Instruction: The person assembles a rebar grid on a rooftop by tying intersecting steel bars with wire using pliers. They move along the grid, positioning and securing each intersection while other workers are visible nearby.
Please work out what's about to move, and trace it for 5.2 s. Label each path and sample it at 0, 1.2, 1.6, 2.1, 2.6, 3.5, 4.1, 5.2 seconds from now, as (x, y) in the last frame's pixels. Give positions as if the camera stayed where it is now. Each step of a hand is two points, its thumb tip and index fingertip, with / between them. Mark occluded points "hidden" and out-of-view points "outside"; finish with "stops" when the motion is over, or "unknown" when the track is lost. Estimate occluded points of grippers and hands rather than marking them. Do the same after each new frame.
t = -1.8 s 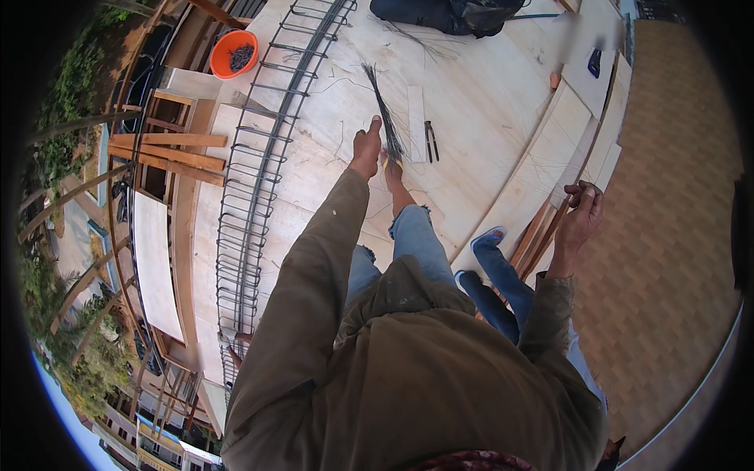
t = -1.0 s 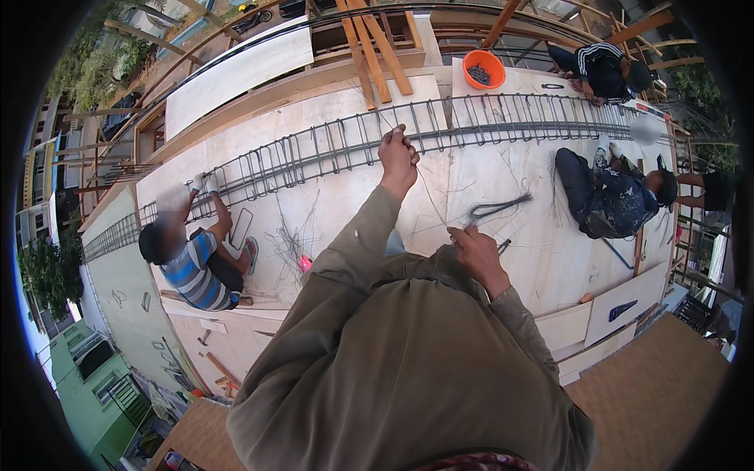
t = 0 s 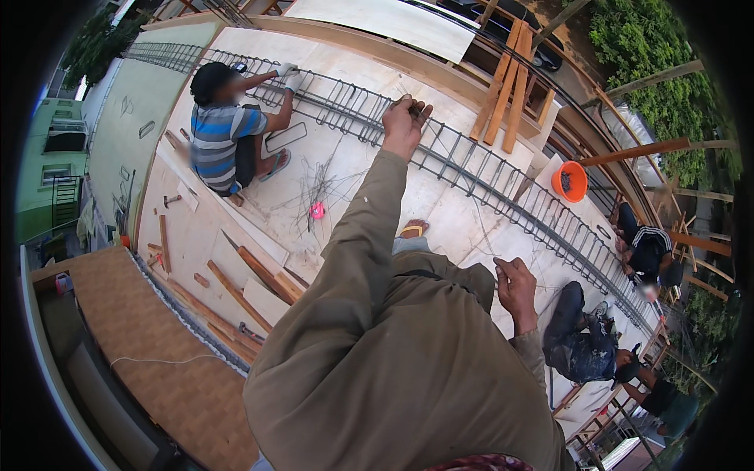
long thin tie wire: (470, 191) (459, 205) (457, 207) (447, 205) (451, 209) (448, 186) (456, 173) (492, 187)
left hand: (408, 97)/(410, 98) (394, 114)/(398, 114) (387, 115)/(392, 116) (375, 131)/(379, 132) (364, 138)/(368, 140) (348, 91)/(352, 96) (420, 130)/(438, 143) (478, 134)/(488, 160)
right hand: (501, 268)/(498, 260) (516, 283)/(513, 282) (515, 279)/(512, 278) (517, 281)/(513, 281) (529, 274)/(523, 270) (516, 261)/(512, 260) (491, 228)/(488, 222) (510, 236)/(507, 234)

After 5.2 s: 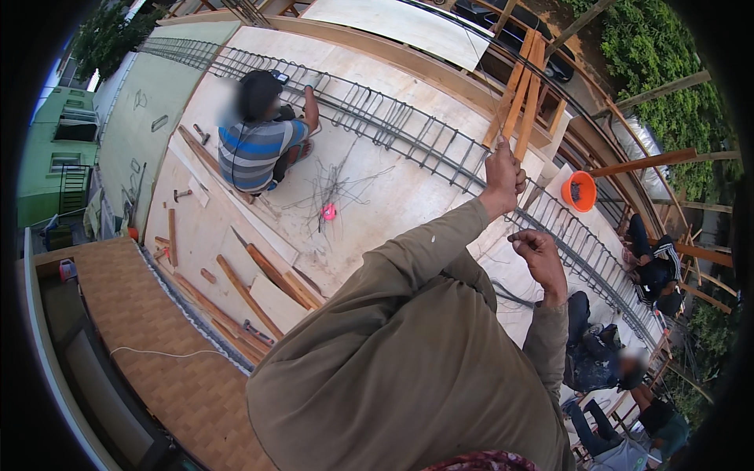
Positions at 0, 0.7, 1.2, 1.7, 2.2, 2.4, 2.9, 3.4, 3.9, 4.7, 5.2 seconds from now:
long thin tie wire: (509, 188) (490, 176) (551, 220) (476, 190) (472, 198) (487, 196) (499, 194) (499, 189) (478, 194) (471, 206) (510, 219)
left hand: (497, 137)/(505, 162) (460, 129)/(474, 147) (511, 220)/(508, 244) (457, 140)/(471, 154) (436, 126)/(450, 140) (447, 125)/(457, 139) (436, 121)/(453, 135) (438, 113)/(450, 129) (423, 107)/(436, 124) (417, 89)/(423, 108) (444, 97)/(438, 109)
right hand: (525, 237)/(522, 235) (540, 215)/(540, 210) (615, 210)/(616, 200) (497, 226)/(496, 217) (503, 264)/(501, 257) (533, 255)/(530, 249) (551, 253)/(546, 249) (556, 252)/(552, 247) (525, 270)/(520, 265) (514, 296)/(507, 290) (541, 308)/(534, 302)

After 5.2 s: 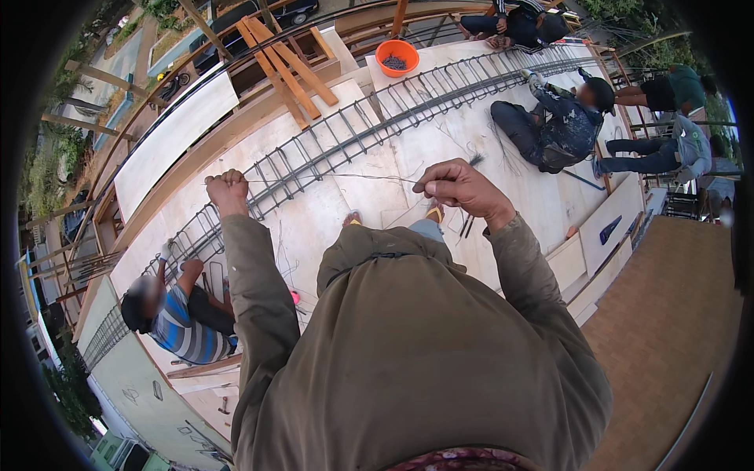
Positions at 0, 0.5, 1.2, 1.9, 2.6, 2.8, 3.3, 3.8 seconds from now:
long thin tie wire: (330, 174) (343, 183) (350, 206) (332, 204) (336, 180) (338, 191) (375, 162) (366, 144)
left hand: (211, 173)/(217, 186) (219, 186)/(230, 195) (218, 192)/(229, 200) (214, 199)/(224, 209) (221, 201)/(234, 207) (227, 192)/(239, 204) (348, 217)/(336, 216) (319, 187)/(322, 200)
right hand: (428, 191)/(419, 194) (444, 199)/(436, 195) (440, 208)/(434, 206) (441, 205)/(434, 207) (442, 163)/(437, 161) (435, 144)/(433, 141) (448, 94)/(447, 92) (437, 86)/(436, 82)

